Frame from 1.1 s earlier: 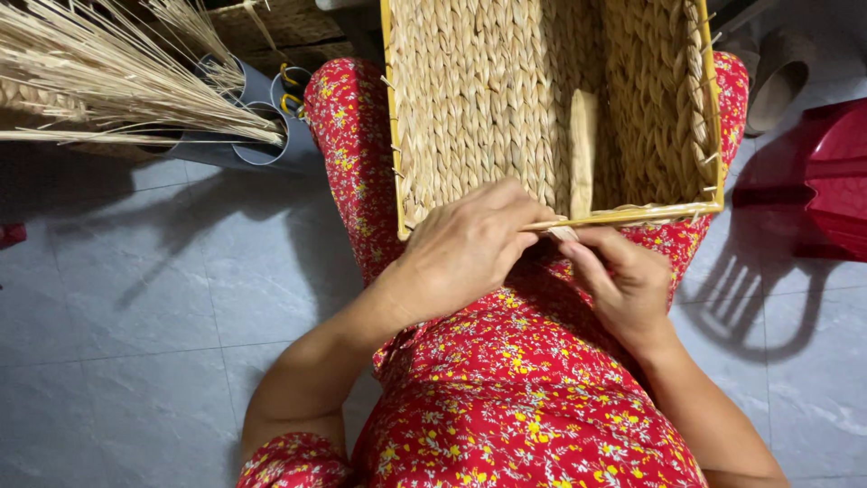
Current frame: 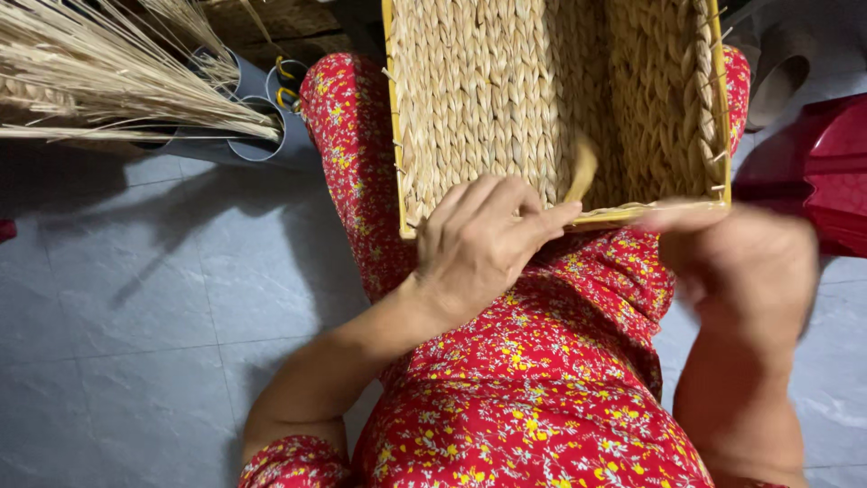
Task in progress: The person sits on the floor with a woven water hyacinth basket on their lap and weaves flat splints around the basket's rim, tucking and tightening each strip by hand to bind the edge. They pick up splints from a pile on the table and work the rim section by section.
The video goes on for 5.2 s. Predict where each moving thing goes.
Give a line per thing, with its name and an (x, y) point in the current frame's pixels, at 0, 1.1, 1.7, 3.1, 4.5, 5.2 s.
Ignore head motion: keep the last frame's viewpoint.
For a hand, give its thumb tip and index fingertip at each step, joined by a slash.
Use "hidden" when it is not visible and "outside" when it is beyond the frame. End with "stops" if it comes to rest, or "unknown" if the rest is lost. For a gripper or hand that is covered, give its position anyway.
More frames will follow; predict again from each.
flat water hyacinth strip: (580, 179) (692, 211) (581, 182) (605, 178) (671, 195) (637, 222)
left hand: (547, 226)/(577, 202) (539, 245)/(586, 232) (571, 227)/(572, 214) (592, 223)/(614, 197) (600, 232)/(646, 219) (604, 220)/(592, 214)
right hand: (720, 229)/(657, 218) (720, 209)/(683, 225) (599, 260)/(605, 230) (617, 159)/(614, 147) (699, 222)/(656, 199) (659, 261)/(654, 236)

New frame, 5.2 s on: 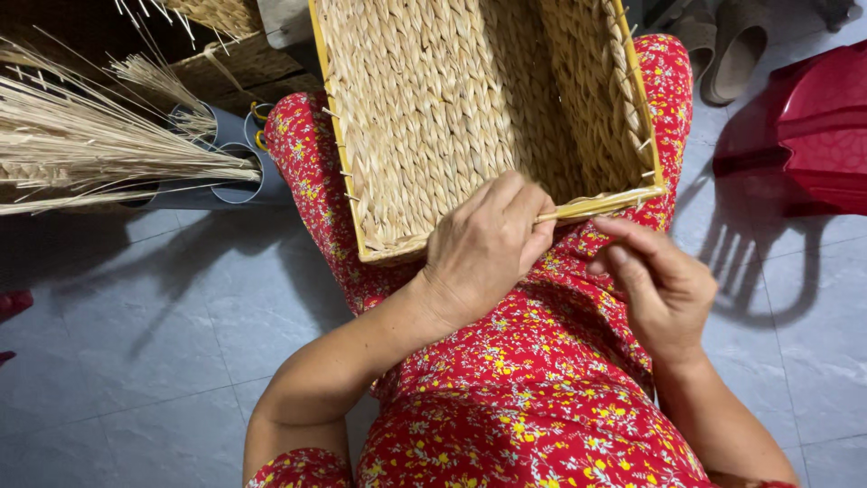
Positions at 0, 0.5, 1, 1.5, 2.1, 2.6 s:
flat water hyacinth strip: (578, 217) (561, 237) (577, 252) (567, 251) (558, 240) (555, 233)
left hand: (549, 219)/(535, 215) (558, 234)/(547, 206) (574, 218)/(573, 208) (572, 208)/(595, 197) (589, 189)/(602, 177) (604, 181)/(603, 171)
right hand: (617, 252)/(607, 227) (565, 265)/(567, 235) (623, 246)/(622, 244) (604, 211)/(624, 216) (609, 191)/(619, 208) (607, 192)/(618, 205)

